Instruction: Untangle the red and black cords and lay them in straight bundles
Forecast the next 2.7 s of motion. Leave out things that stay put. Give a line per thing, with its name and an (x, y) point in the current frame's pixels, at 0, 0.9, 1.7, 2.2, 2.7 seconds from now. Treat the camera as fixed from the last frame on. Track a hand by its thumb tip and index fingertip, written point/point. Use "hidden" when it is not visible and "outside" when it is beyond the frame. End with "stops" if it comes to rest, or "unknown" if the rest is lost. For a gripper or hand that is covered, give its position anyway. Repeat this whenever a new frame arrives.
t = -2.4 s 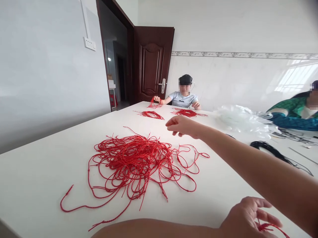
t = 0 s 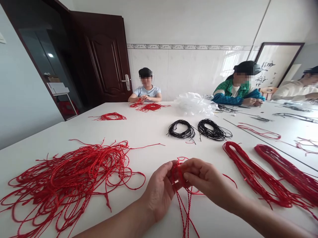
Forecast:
gathered bundle of red cords: (181, 195) (191, 199) (184, 196) (183, 193) (187, 204)
single red cord: hidden hidden (109, 160) (116, 126) (167, 117)
left hand: (173, 164)/(179, 163) (197, 192)/(195, 192) (187, 186)/(187, 193) (178, 177)/(185, 182) (177, 175)/(188, 184)

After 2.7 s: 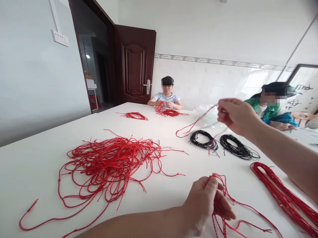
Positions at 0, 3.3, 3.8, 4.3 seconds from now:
gathered bundle of red cords: (223, 205) hidden hidden (221, 186)
single red cord: hidden hidden (115, 196) (134, 91)
right hand: (216, 104)/(218, 104) (132, 175)/(128, 168) (126, 192)/(127, 191) (142, 82)/(140, 85)

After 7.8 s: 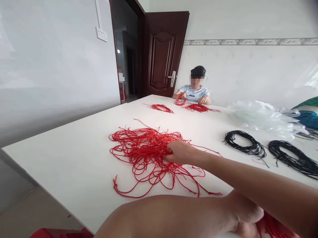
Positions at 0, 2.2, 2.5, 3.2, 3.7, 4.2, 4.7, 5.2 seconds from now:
gathered bundle of red cords: (271, 226) (297, 234) (289, 234) (278, 223) (290, 229) (297, 232) (298, 237) (309, 234)
single red cord: hidden hidden hidden (176, 143) (228, 73) (239, 111) (255, 109) (274, 156)
left hand: (278, 203)/(291, 211) (265, 184)/(275, 195) (271, 184)/(290, 197) (270, 200)/(292, 208) (264, 193)/(283, 204) (268, 191)/(277, 198) (273, 191)/(276, 197) (281, 191)/(284, 198)

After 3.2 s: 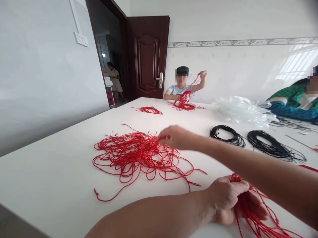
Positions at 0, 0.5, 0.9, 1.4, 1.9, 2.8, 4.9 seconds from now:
gathered bundle of red cords: (251, 208) (261, 212) (266, 214) (266, 218) (273, 213) (284, 210) (274, 214)
single red cord: (160, 145) (195, 77) (211, 110) (224, 108) (245, 148) (285, 169) hidden
left hand: (245, 188)/(260, 193) (240, 182)/(254, 190) (243, 180)/(249, 186) (246, 179)/(248, 185) (251, 179)/(254, 184) (258, 182)/(273, 197) (262, 190)/(272, 205)
right hand: (161, 141)/(160, 144) (210, 48)/(212, 52) (228, 66)/(231, 68) (240, 97)/(238, 100) (273, 121)/(266, 122) (296, 166)/(299, 170) (248, 74)/(255, 67)

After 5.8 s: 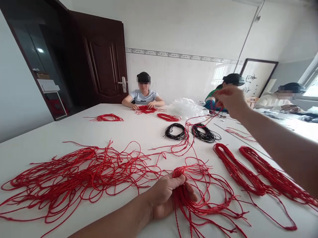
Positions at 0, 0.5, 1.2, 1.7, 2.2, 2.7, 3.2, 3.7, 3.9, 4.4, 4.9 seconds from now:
gathered bundle of red cords: (196, 197) (197, 195) (194, 188) (192, 186) (189, 183) (181, 179) (199, 192) (189, 201) (187, 192) (181, 180) (181, 178)
single red cord: (194, 129) (189, 150) (185, 145) (241, 129) (209, 143) (210, 147) (201, 147) (201, 147) (201, 147) (211, 156) (201, 149)
left hand: (183, 176)/(185, 180) (184, 175)/(188, 177) (183, 174)/(187, 179) (176, 168)/(179, 172) (174, 166)/(176, 169) (165, 159)/(168, 159) (195, 196)/(196, 200) (187, 185)/(189, 188) (177, 171)/(179, 174) (169, 162)/(171, 165) (169, 162)/(171, 165)
right hand: (219, 95)/(218, 93) (206, 152)/(200, 148) (191, 142)/(191, 145) (263, 115)/(271, 114) (212, 131)/(213, 128) (215, 132)/(216, 134) (187, 156)/(184, 152) (131, 162)/(127, 152) (191, 148)/(189, 149) (209, 144)/(206, 147) (199, 159)/(196, 161)

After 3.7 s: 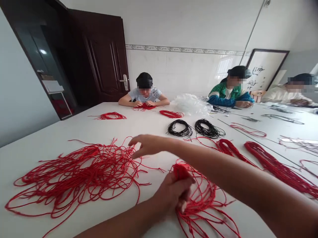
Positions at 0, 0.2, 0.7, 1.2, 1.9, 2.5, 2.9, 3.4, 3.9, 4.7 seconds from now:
gathered bundle of red cords: (194, 195) (192, 186) (186, 175) (185, 173) (178, 164) (178, 168) (177, 167) (179, 168) (178, 171) (179, 171)
single red cord: (204, 142) (204, 142) (215, 152) (205, 145) (208, 154) (216, 135) (211, 132) (209, 153) (206, 144) (201, 140)
left hand: (191, 180)/(193, 183) (181, 167)/(183, 169) (173, 158)/(175, 161) (173, 158)/(175, 161) (166, 154)/(166, 157) (168, 154)/(168, 153) stops
right hand: (136, 158)/(132, 148) (195, 143)/(193, 145) (213, 139)/(210, 143) (203, 154)/(200, 157) (217, 149)/(222, 151) (229, 97)/(233, 96) (213, 97)/(213, 95) (206, 143)/(207, 142) (210, 125)/(206, 124) (197, 115)/(198, 115)

